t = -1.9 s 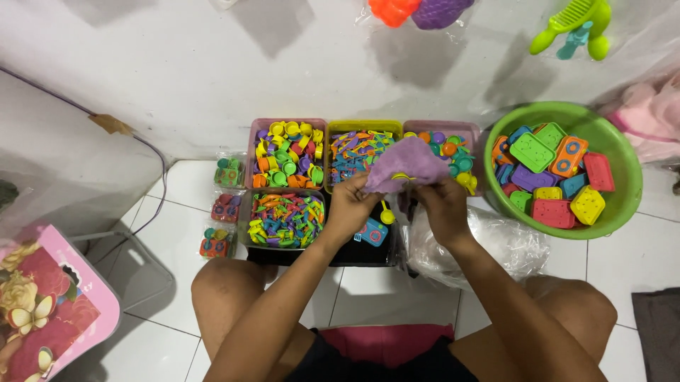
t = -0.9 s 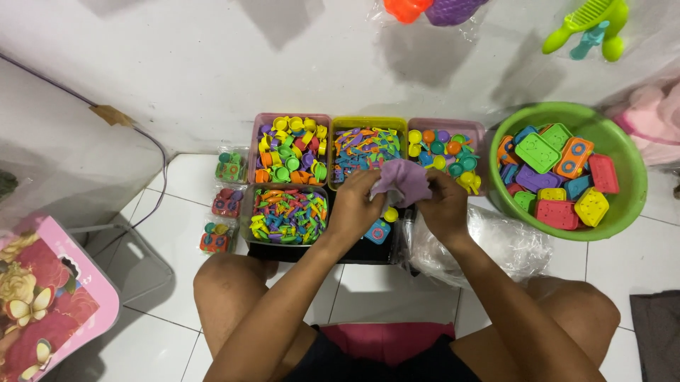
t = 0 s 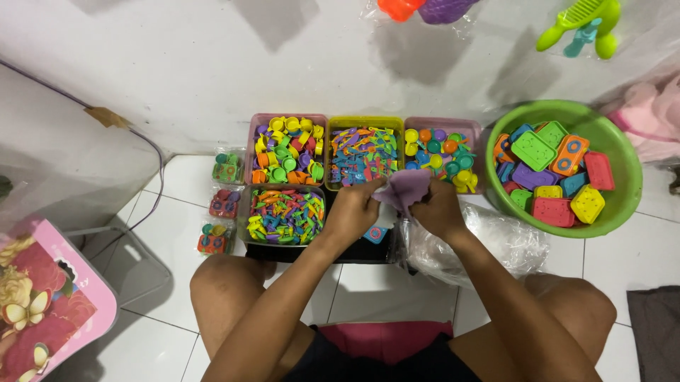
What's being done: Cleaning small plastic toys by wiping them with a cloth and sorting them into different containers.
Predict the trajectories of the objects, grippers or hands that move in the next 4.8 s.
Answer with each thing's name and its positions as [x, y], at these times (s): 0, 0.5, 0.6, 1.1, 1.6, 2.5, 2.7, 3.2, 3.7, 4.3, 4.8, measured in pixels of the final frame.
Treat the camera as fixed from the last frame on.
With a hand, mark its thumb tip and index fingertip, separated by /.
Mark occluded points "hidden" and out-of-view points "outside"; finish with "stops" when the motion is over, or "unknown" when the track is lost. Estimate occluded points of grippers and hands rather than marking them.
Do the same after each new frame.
purple and white cloth: [403, 191] [411, 189] [413, 185] [411, 187] [414, 194] [408, 199] [409, 198] [406, 202] [405, 204] [403, 205] [407, 198]
small yellow toy pan: hidden [412, 203] [410, 200] [400, 189] hidden hidden hidden hidden hidden hidden hidden
left hand: [377, 197]/[387, 181] [390, 191]/[394, 173] [395, 192]/[398, 173] [381, 183]/[389, 182] [405, 192]/[413, 191] [390, 188]/[398, 209] [392, 188]/[403, 208] [391, 190]/[399, 214] [390, 191]/[393, 218] [392, 189]/[399, 215] [398, 191]/[406, 202]
right hand: [417, 205]/[413, 199] [411, 196]/[410, 202] [418, 198]/[415, 203] [410, 186]/[407, 187] [405, 194]/[406, 190] [403, 213]/[411, 189] [403, 207]/[408, 190] [398, 219]/[408, 193] [394, 215]/[406, 196] [401, 216]/[404, 199] [408, 197]/[411, 189]

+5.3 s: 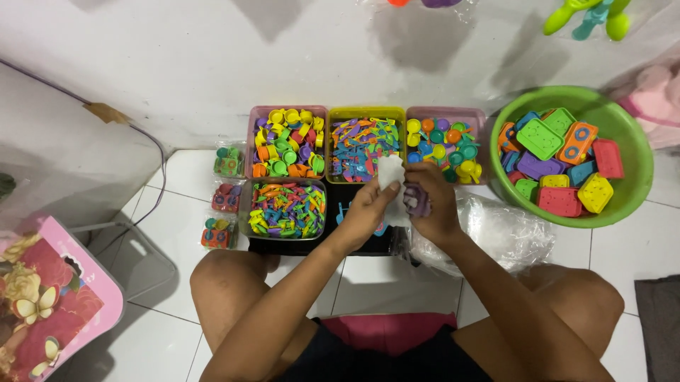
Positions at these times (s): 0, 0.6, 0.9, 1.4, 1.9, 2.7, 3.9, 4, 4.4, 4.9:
purple and white cloth: [401, 190] [401, 187] [404, 180] [388, 179] [383, 178] [375, 171] [380, 172] [378, 172] [381, 180] [386, 188]
small yellow toy pan: hidden hidden hidden [384, 180] [390, 187] [393, 179] [396, 186] [400, 181] [406, 181] [398, 187]
left hand: [395, 186]/[404, 178] [390, 174]/[399, 182] [388, 168]/[398, 177] [371, 164]/[383, 180] [377, 174]/[387, 184] [382, 172]/[383, 172] [382, 171]/[385, 176] [372, 168]/[382, 174] [351, 158]/[384, 162] [368, 162]/[396, 170]
right hand: [402, 186]/[402, 179] [404, 186]/[404, 171] [427, 181]/[419, 160] [414, 186]/[404, 161] [392, 196]/[392, 182] [398, 185]/[397, 180] [396, 195]/[401, 190] [394, 195]/[403, 191] [396, 189]/[404, 167] [396, 194]/[388, 174]

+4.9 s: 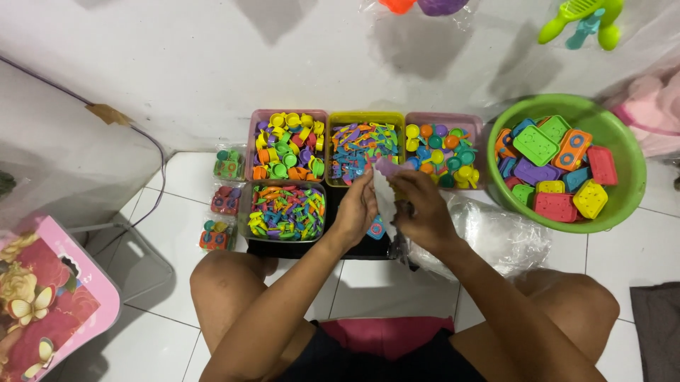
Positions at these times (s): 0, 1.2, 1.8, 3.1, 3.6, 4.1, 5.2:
purple and white cloth: [386, 191] [388, 182] [385, 185] [385, 192] [388, 195] [386, 197] [378, 207]
small yellow toy pan: [397, 190] [400, 181] hidden [400, 187] [402, 188] [401, 192] [395, 211]
left hand: [368, 165]/[396, 173] [388, 190]/[389, 174] [388, 184]/[386, 174] [388, 182]/[388, 166] [387, 184]/[391, 177] [388, 183]/[390, 173] [384, 193]/[388, 181]
right hand: [395, 197]/[388, 177] [403, 195]/[396, 185] [394, 194]/[394, 190] [408, 196]/[406, 192] [411, 190]/[407, 185] [411, 188]/[402, 184] [400, 192]/[395, 203]

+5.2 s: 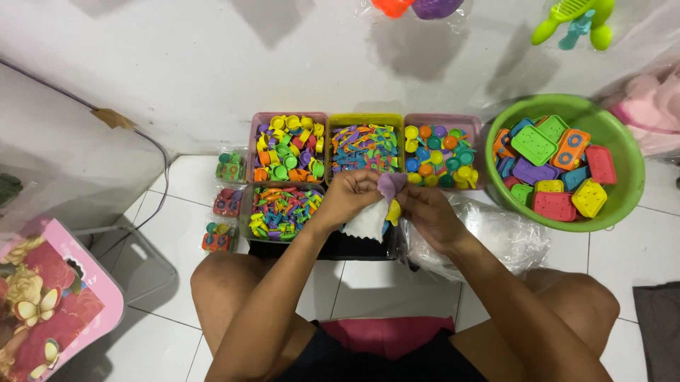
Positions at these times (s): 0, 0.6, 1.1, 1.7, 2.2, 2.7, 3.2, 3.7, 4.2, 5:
purple and white cloth: [377, 207] [385, 194] [378, 207] [372, 187] [376, 202] [376, 199] [371, 189] [371, 184] [373, 201] [362, 203]
small yellow toy pan: [393, 211] [390, 195] [389, 193] [390, 189] [381, 194] [389, 195] [386, 194] [383, 190] [378, 179] [357, 188]
left hand: [382, 193]/[387, 182] [376, 191]/[388, 190] [371, 186]/[383, 189] [375, 190]/[377, 183] [373, 183]/[379, 183] [374, 189]/[380, 196] [374, 190]/[378, 186] [347, 164]/[373, 167] [366, 171]/[374, 177] [332, 166]/[376, 182]
right hand: [398, 192]/[393, 203] [390, 196]/[400, 197] [383, 203]/[387, 203] [382, 206]/[388, 199] [383, 202]/[382, 203] [398, 200]/[387, 202] [379, 215]/[384, 210] [388, 198]/[387, 194] [378, 189]/[380, 189] [365, 195]/[363, 179]

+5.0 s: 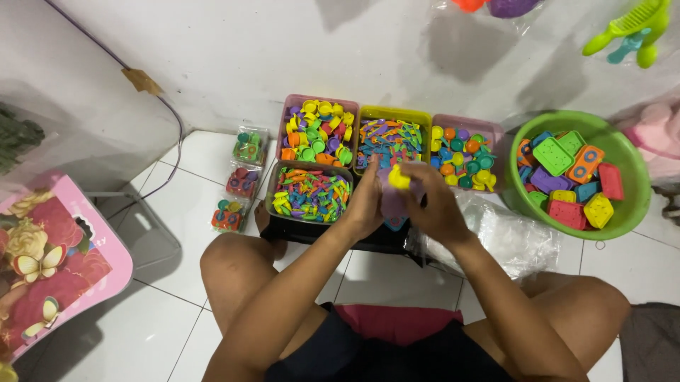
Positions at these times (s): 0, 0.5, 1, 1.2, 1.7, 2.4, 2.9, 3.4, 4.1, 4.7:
purple and white cloth: [397, 195] [398, 203] [406, 205] [413, 200] [408, 198] [321, 106] [283, 97] [259, 97] [274, 103] [280, 109]
small yellow toy pan: [399, 178] [401, 189] [411, 194] [412, 196] [411, 196] [398, 201] stops
left hand: [373, 156]/[413, 176] [397, 165]/[422, 177] [400, 170]/[422, 181] [398, 175]/[416, 183] [398, 165]/[417, 180] [299, 111]/[307, 110] [265, 103]/[271, 100] [243, 105]/[248, 94] [270, 109]/[263, 111] [264, 104]/[260, 120]
right hand: [402, 188]/[403, 171] [406, 202]/[409, 178] [416, 202]/[418, 173] [413, 205]/[413, 177] [413, 205]/[413, 174] [398, 206]/[391, 191] [336, 194]/[333, 189] [329, 186]/[324, 180] [321, 183]/[322, 181] [320, 174]/[326, 188]

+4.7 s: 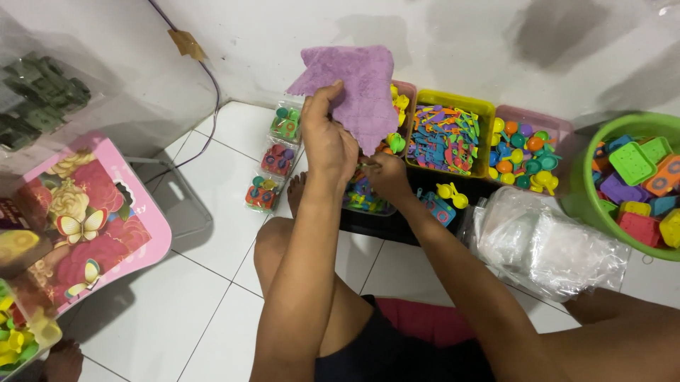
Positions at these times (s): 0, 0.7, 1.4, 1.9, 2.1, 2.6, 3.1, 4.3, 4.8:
purple and white cloth: [351, 91] [462, 171] [475, 199] [472, 204] [474, 202] [480, 202] [480, 200] [471, 203] [474, 197]
small green toy utensil: [368, 166] [512, 168] [497, 197] [493, 196] [492, 199] hidden hidden [501, 203] [503, 203]
left hand: [334, 85]/[326, 102] [450, 151]/[452, 153] [466, 176]/[478, 183] [471, 183]/[480, 190] [471, 184]/[481, 191] [479, 183]/[487, 191] [475, 182]/[484, 190] [457, 186]/[468, 193] [460, 187]/[469, 193]
right hand: [369, 161]/[374, 176] [506, 179]/[514, 179] [513, 209]/[497, 202] [502, 202]/[496, 199] [502, 204]/[495, 204] [514, 201]/[506, 197] [507, 203]/[501, 198] [508, 205]/[503, 204] [509, 203]/[507, 201]

